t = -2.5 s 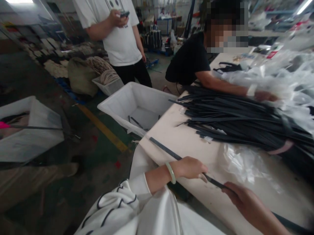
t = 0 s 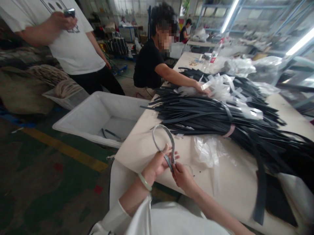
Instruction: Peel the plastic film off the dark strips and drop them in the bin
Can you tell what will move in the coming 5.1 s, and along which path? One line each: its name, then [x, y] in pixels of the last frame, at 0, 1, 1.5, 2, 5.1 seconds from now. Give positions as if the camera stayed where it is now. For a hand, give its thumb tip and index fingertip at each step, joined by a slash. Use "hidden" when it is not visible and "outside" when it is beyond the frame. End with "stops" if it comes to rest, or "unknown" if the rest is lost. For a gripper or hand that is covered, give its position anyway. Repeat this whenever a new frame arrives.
dark strip in clear film: [158, 126] [123, 135] [93, 106] [116, 131] [116, 131]
left hand: [166, 141]/[170, 147] [118, 133]/[117, 134] [95, 116]/[95, 110] [117, 151]/[117, 146] unknown

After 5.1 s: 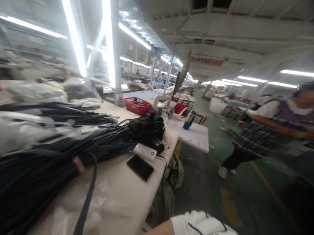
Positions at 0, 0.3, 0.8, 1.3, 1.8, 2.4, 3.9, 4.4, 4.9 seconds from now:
long dark strip: hidden [32, 226] outside hidden hidden hidden hidden hidden hidden

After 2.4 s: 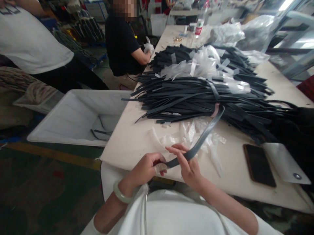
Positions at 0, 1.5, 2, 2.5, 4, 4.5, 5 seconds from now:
long dark strip: [205, 135] [192, 160] [189, 159] [252, 164] [161, 158] [154, 155] [141, 102]
clear plastic film sleeve: [157, 142] [157, 153] hidden hidden [141, 149] [147, 149] [148, 102]
left hand: [168, 167]/[164, 170] [161, 168]/[155, 172] unknown
right hand: [181, 152]/[169, 148] [177, 159]/[173, 162] [185, 151]/[182, 154] [210, 161]/[215, 155] [190, 167]/[190, 169] unknown

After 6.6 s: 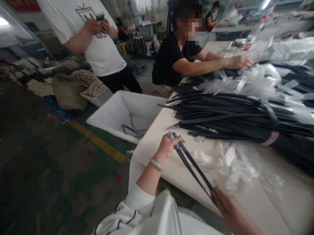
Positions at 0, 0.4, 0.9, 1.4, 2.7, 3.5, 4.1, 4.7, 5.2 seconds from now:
long dark strip: [172, 134] [147, 119] [135, 123] [138, 126] stops
long dark strip: hidden hidden hidden hidden hidden [233, 117] [289, 150] [285, 141] [263, 144]
clear plastic film sleeve: [172, 134] [149, 120] [135, 124] hidden hidden hidden hidden hidden hidden
clear plastic film sleeve: hidden hidden hidden [196, 157] hidden [147, 140] [152, 143] [155, 146] [151, 150]
left hand: [184, 135]/[180, 138] [147, 121]/[154, 122] [132, 124]/[132, 113] [182, 155]/[178, 151] unknown
right hand: [210, 192]/[208, 197] [207, 160]/[202, 156] [171, 136]/[171, 127] [215, 173]/[211, 168] [236, 150]/[234, 148] [201, 151]/[195, 154] [233, 163]/[233, 159] [233, 163]/[231, 161] [222, 162]/[210, 159]

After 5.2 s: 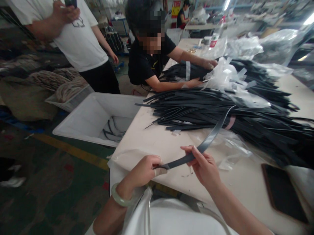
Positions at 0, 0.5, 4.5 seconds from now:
long dark strip: [216, 131] [241, 171] [213, 180]
clear plastic film sleeve: [123, 153] [121, 158] [166, 162]
left hand: [170, 170]/[163, 174] [175, 179]/[176, 182] [197, 176]/[192, 177]
right hand: [186, 153]/[178, 151] [193, 167]/[178, 157] [226, 186]/[228, 183]

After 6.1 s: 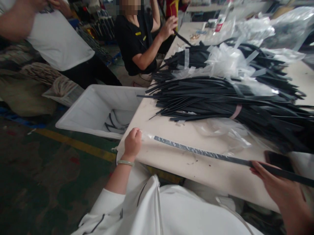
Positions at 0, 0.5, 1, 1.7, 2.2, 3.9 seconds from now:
long dark strip: [235, 161] [230, 160] [223, 160] [201, 159] [174, 152] [206, 120]
clear plastic film sleeve: [186, 148] [181, 147] [178, 147] [161, 145] [151, 144] [199, 121]
left hand: [140, 133]/[142, 134] [133, 131]/[138, 128] [145, 134]/[146, 128] [197, 158]/[195, 158] [193, 157]/[190, 157] [163, 143]/[164, 147]
right hand: [253, 163]/[256, 164] [233, 160]/[233, 159] unknown

